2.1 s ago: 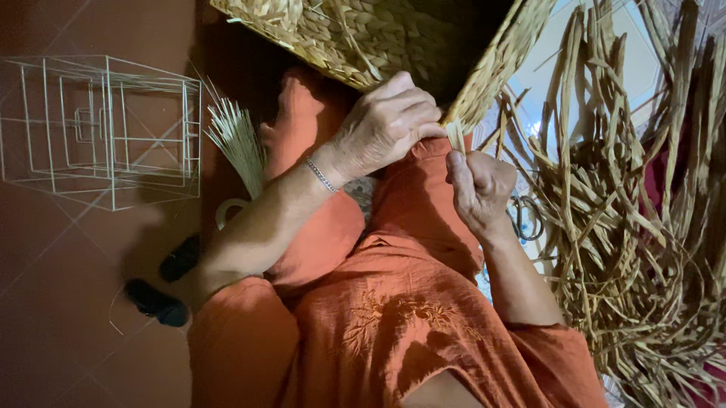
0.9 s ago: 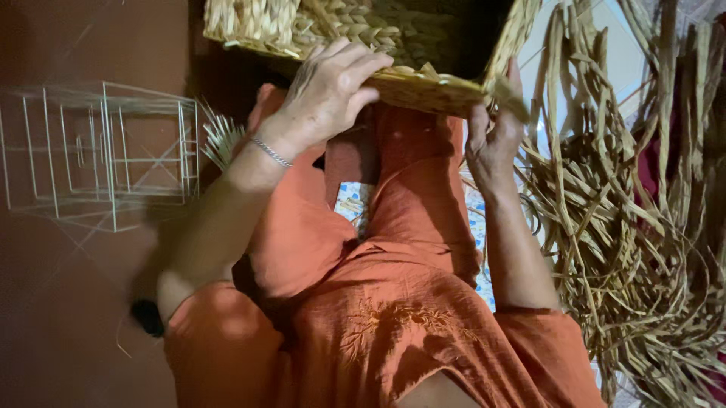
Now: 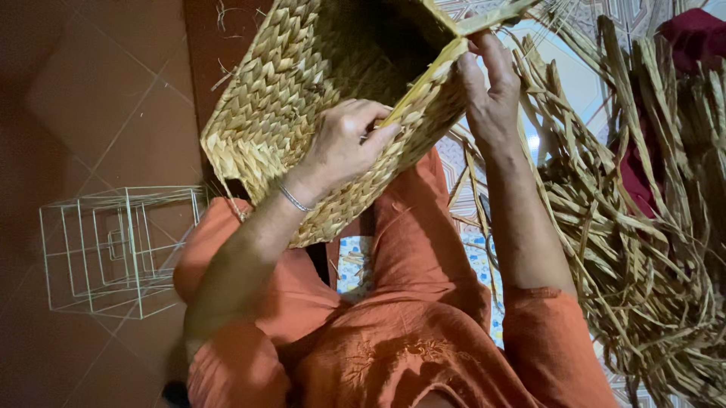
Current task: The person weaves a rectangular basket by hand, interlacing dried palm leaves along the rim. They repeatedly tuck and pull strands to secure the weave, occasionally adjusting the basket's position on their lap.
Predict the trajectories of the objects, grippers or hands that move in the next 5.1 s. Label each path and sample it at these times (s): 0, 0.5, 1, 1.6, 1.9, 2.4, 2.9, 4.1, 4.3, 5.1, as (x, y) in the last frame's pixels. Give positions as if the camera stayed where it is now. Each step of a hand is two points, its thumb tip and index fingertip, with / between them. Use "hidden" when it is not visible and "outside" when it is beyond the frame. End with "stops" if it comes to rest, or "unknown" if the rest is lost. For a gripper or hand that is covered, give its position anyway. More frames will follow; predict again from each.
short dried palm leaf strip: (493, 17) (465, 15) (432, 28) (435, 18) (438, 22) (439, 24) (466, 58) (473, 42) (465, 35) (445, 37)
left hand: (388, 123)/(384, 115) (463, 19)/outside (409, 40)/(407, 38) (429, 37)/(426, 18) (435, 45)/(428, 26) (430, 45)/(425, 12) (442, 67)/(444, 49) (446, 55)/(457, 19) (451, 51)/(465, 17) (431, 29)/(441, 24)
right hand: (464, 57)/(469, 25) (458, 67)/(466, 20) (445, 49)/(455, 29) (445, 50)/(462, 28) (447, 54)/(460, 50) (447, 54)/(457, 59) (498, 65)/(497, 73) (503, 33)/(498, 69) (488, 25)/(499, 43) (459, 49)/(463, 36)

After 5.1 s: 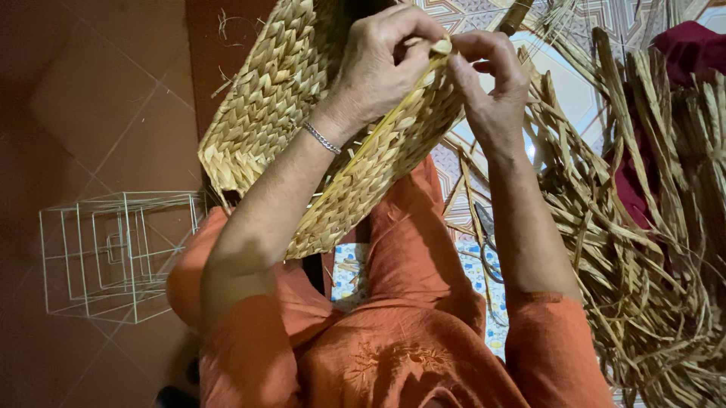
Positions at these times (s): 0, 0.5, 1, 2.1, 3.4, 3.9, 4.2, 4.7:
woven rectangular basket: (329, 108) (331, 109) (330, 109) (328, 110) (365, 120) (365, 120) (358, 125) (333, 120)
long dried palm leaf strip: hidden hidden hidden hidden (345, 180) (346, 154) (347, 134) (350, 84)
left hand: (423, 40)/(433, 35) (418, 49)/(421, 39) (428, 42)/(430, 38) (433, 66)/(429, 59) (340, 155)/(339, 121) (391, 178)/(392, 160) (393, 178)/(392, 173) (341, 94)/(347, 92)
right hand: (451, 59)/(456, 47) (445, 59)/(457, 45) (444, 66)/(457, 46) (442, 87)/(452, 89) (514, 78)/(521, 88) (512, 75)/(520, 83) (498, 75)/(506, 81) (465, 93)/(459, 92)

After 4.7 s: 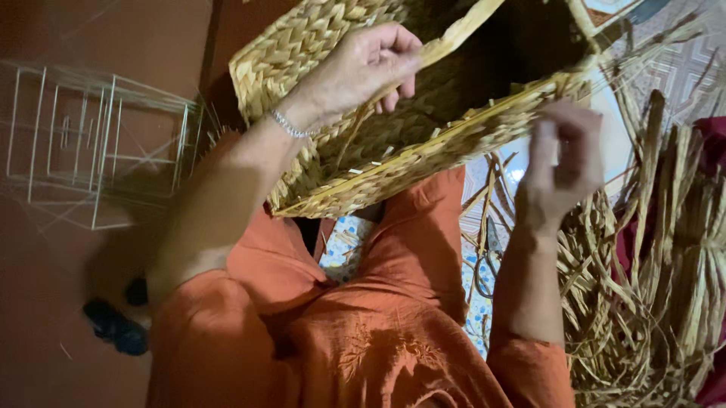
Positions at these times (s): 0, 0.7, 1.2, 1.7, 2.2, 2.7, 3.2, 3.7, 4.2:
woven rectangular basket: (408, 102) (408, 102) (408, 102) (408, 102) (408, 102) (400, 77) (400, 74) (407, 75) (398, 75)
long dried palm leaf strip: (429, 54) (455, 136) (493, 172) (562, 209) (588, 229) (623, 151) (577, 189) (568, 191) (559, 200)
left hand: (415, 62)/(418, 62) (413, 133)/(444, 124) (410, 186)/(415, 169) (400, 251)/(433, 235) (505, 88)/(511, 74) (515, 48)/(500, 52) (514, 59)/(503, 64) (503, 78)/(519, 61) (500, 45)/(499, 43)
right hand: (546, 111)/(539, 108) (611, 139)/(615, 125) (664, 145)/(668, 127) outside (704, 117)/(703, 107) (537, 82)/(537, 80) (524, 69)/(525, 76) (544, 79)/(540, 86) (520, 73)/(519, 78)

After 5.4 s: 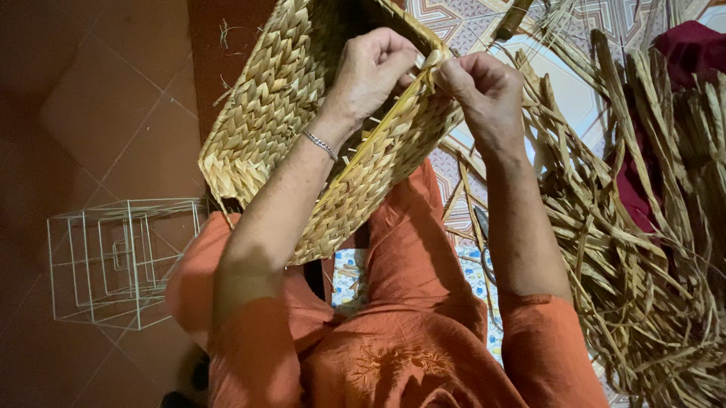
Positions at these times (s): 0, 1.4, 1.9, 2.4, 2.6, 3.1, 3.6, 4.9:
long dried palm leaf strip: (429, 65) (447, 85) (465, 109) (422, 175) (359, 175) (369, 113) (255, 71) (274, 55)
left hand: (415, 51)/(415, 54) (434, 79)/(431, 41) (423, 77)/(420, 77) (432, 114)/(420, 77) (422, 67)/(423, 68) (393, 50)/(406, 56) (221, 13)/(230, 17) (102, 31)/(79, 19)
right hand: (446, 67)/(446, 76) (451, 99)/(459, 98) (489, 121)/(500, 137) (420, 201)/(420, 202) (409, 192)/(412, 199) (424, 80)/(435, 55) (420, 88)/(446, 65) (445, 90)/(444, 83)

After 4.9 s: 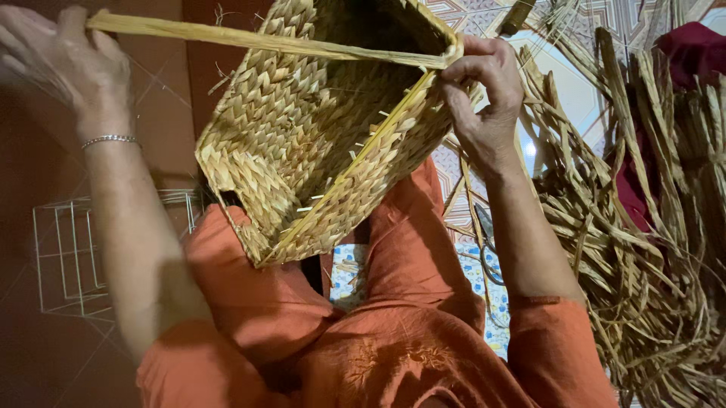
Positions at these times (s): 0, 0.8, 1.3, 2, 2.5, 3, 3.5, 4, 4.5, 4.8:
long dried palm leaf strip: (272, 43) (295, 40) (295, 49) (315, 26) (321, 53) (445, 122) (502, 186) (443, 130) (443, 121) (448, 124)
left hand: (91, 11)/outside (401, 72)/(397, 58) (421, 79)/(417, 67) (419, 75)/(422, 64) (433, 74)/(428, 62) (427, 82)/(427, 49) (429, 84)/(425, 65) (435, 55)/(420, 63) (409, 90)/(417, 86) (414, 92)/(420, 88)
right hand: (450, 84)/(450, 78) (432, 89)/(455, 79) (435, 87)/(458, 82) (432, 92)/(444, 83) (433, 94)/(446, 99) (513, 215)/(517, 213) (570, 275)/(585, 286) (458, 144)/(456, 125) (446, 134)/(451, 146) (458, 141)/(453, 158)

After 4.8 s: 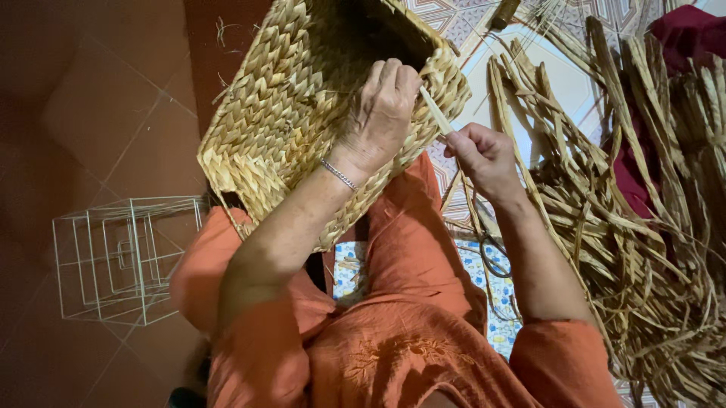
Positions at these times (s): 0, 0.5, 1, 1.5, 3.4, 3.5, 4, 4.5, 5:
long dried palm leaf strip: (442, 120) (436, 125) (464, 107) (397, 128) hidden (301, 34) (344, 47) (369, 39) (375, 39)
left hand: (405, 89)/(411, 85) (421, 86)/(428, 78) (408, 87)/(415, 72) (408, 71)/(404, 77) unknown
right hand: (452, 136)/(449, 153) (440, 133)/(436, 148) (485, 106)/(481, 129) (455, 73)/(447, 57) (421, 85)/(433, 49) (421, 85)/(432, 50) (423, 92)/(434, 48) (427, 95)/(435, 54) (418, 93)/(455, 69)

